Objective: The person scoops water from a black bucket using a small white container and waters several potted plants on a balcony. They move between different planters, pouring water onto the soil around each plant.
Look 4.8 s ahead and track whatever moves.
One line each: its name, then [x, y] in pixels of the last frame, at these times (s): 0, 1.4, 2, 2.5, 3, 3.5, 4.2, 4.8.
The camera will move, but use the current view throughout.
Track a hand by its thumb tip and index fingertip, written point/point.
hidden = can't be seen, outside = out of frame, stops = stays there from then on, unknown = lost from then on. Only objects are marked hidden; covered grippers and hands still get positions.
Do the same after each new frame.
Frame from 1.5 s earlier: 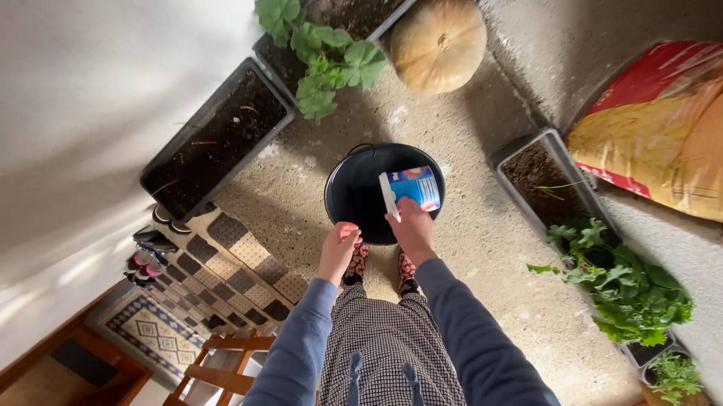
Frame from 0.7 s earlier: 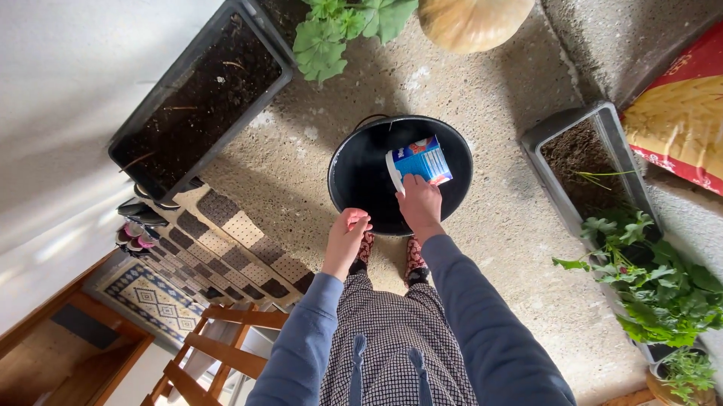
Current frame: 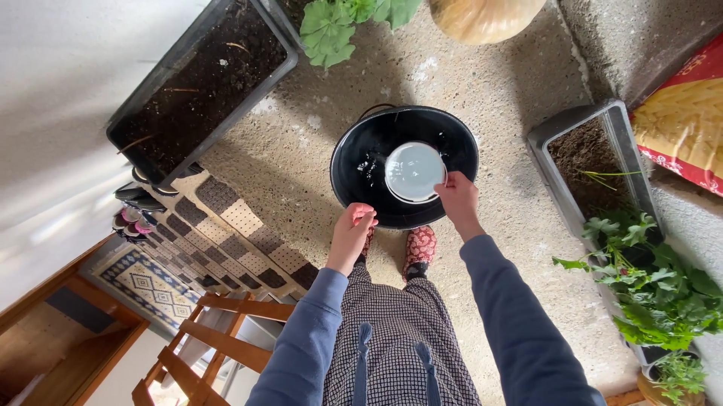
small white plastic tub with blue label: [415, 173] [413, 190] [262, 147] [146, 174] [118, 170] [113, 168] [137, 147] [185, 114]
left hand: [371, 214]/[373, 209] [341, 241]/[345, 234] [217, 225]/[222, 217] [189, 252]/[196, 244] [165, 265]/[172, 257] [160, 269]/[164, 260] [168, 261]/[175, 254] [176, 249]/[184, 241]
right hand: [439, 190]/[443, 182] [433, 220]/[443, 209] [288, 172]/[291, 157] [174, 187]/[176, 177] [143, 179]/[147, 170] [138, 176]/[141, 167] [158, 157]/[163, 149] [203, 126]/[213, 120]

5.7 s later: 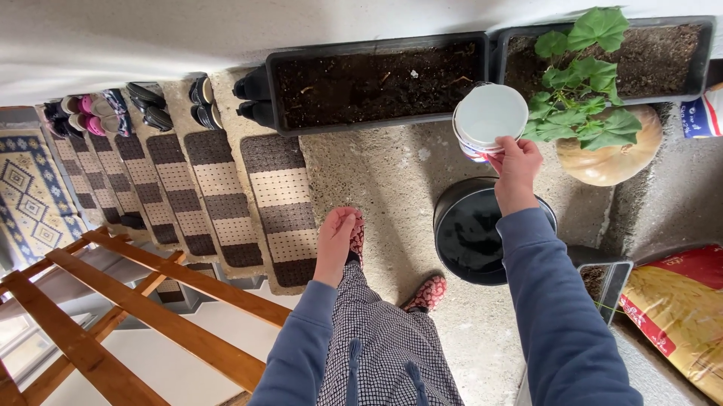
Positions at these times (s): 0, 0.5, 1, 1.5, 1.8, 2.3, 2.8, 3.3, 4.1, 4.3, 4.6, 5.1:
small white plastic tub with blue label: [489, 122] [442, 120] [391, 126] [335, 128] [316, 127] [338, 126] [412, 120] [467, 122] [542, 164] [595, 194] [673, 227] [715, 217]
left hand: [352, 215]/[357, 211] [340, 216]/[345, 211] [320, 218]/[326, 214] [303, 221]/[310, 216] [297, 222]/[303, 216] [305, 224]/[310, 219] [333, 222]/[338, 219] [356, 219]/[362, 215] [453, 242]/[453, 237] [497, 266]/[498, 261] [557, 293]/[556, 286] [577, 255]/[576, 248]
right hand: [498, 138]/[509, 142] [452, 134]/[463, 138] [401, 141]/[412, 143] [348, 142]/[358, 141] [327, 140]/[339, 139] [349, 138]/[361, 138] [420, 133]/[431, 136] [474, 137]/[484, 141] [548, 196]/[560, 194] [600, 227]/[612, 225] [669, 261]/[682, 262] [707, 249]/[717, 251]

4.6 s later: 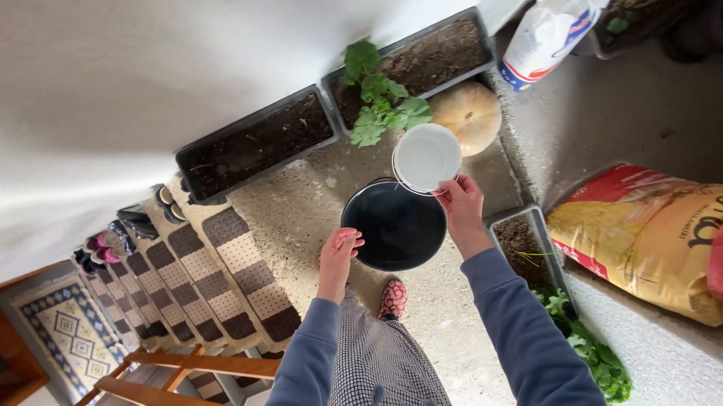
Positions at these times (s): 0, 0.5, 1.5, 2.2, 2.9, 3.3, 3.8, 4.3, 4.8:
small white plastic tub with blue label: [427, 159] [468, 141] [455, 63] [422, 64] [416, 76] [421, 75] [414, 73] [429, 67] [456, 62]
left hand: [353, 235]/[357, 231] [354, 203]/[358, 199] [416, 101]/[397, 94] [404, 99]/[385, 107] [392, 120]/[381, 126] [392, 122]/[380, 129] [393, 122]/[381, 128] [398, 121]/[387, 126] [403, 120]/[393, 126]
right hand: [440, 184]/[449, 181] [476, 166]/[486, 165] [470, 79]/[477, 75] [429, 77]/[436, 72] [423, 87]/[430, 81] [425, 86]/[433, 80] [418, 85]/[426, 79] [431, 79]/[441, 75] [458, 73]/[469, 70]

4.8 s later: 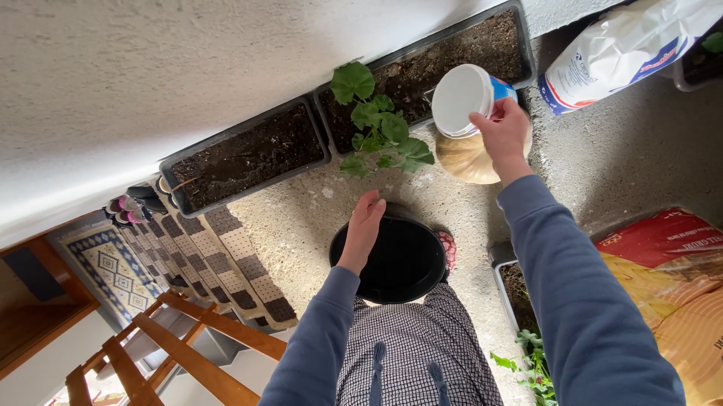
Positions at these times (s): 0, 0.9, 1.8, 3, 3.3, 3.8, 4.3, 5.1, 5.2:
small white plastic tub with blue label: [471, 100] [529, 99] [491, 99] [410, 114] [408, 115] [412, 112] [433, 104] [505, 83] [516, 83]
left hand: [383, 201]/[376, 193] [389, 197]/[382, 190] [384, 196]/[377, 190] [355, 209]/[353, 201] [355, 209]/[352, 202] [355, 210]/[352, 202] [357, 210]/[354, 202] [366, 211]/[366, 201] [367, 211]/[366, 200]
right hand: [472, 116]/[487, 112] [534, 103]/[548, 108] [494, 102]/[509, 105] [408, 129]/[422, 121] [408, 130]/[420, 122] [409, 126]/[422, 118] [430, 119]/[447, 112] [503, 91]/[525, 95] [514, 89]/[535, 92]

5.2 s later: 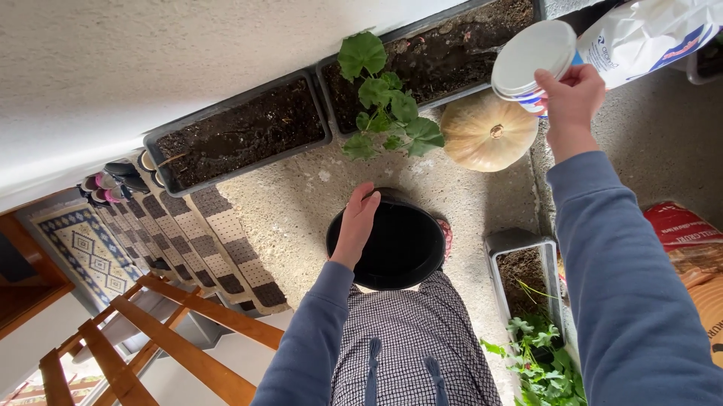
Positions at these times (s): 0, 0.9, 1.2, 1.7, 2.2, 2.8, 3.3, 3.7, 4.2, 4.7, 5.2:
small white plastic tub with blue label: [537, 65] [540, 72] [498, 83] [437, 94] [409, 102] [441, 87] [503, 71] [513, 85] [435, 242] [396, 259] [404, 248]
left hand: [377, 195]/[374, 183] [379, 193]/[376, 181] [375, 195]/[373, 183] [365, 200]/[361, 190] [352, 205]/[349, 196] [351, 207]/[352, 196] [363, 205]/[363, 193] [371, 207]/[370, 195] [371, 235]/[366, 221] [363, 258]/[357, 246] [370, 268]/[365, 257]
right hand: [534, 72]/[556, 76] [542, 75]/[562, 81] [495, 87]/[516, 93] [430, 108]/[450, 104] [397, 118]/[411, 111] [431, 101]/[451, 100] [499, 77]/[522, 82] [532, 120]/[543, 118] [452, 265]/[457, 256] [399, 273]/[408, 272] [390, 255]/[402, 256]

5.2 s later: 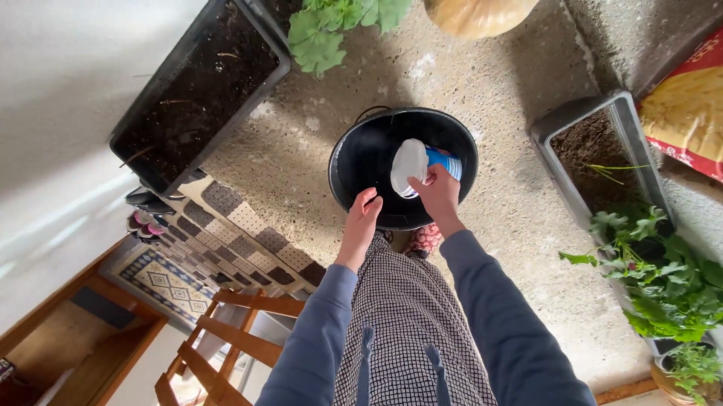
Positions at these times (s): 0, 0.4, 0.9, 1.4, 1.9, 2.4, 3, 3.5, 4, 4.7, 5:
small white plastic tub with blue label: [424, 168] [423, 167] [410, 172] [416, 205] [443, 248] outside outside outside outside outside outside
left hand: [380, 197]/[374, 189] [382, 197]/[375, 188] [390, 206]/[383, 196] [380, 243]/[369, 230] [389, 277]/[378, 262] [544, 334]/[529, 310] outside outside outside outside outside
right hand: [409, 181]/[424, 178] [406, 178]/[419, 176] [428, 188]/[434, 183] [442, 226]/[444, 214] [466, 283]/[468, 266] outside outside outside outside outside outside

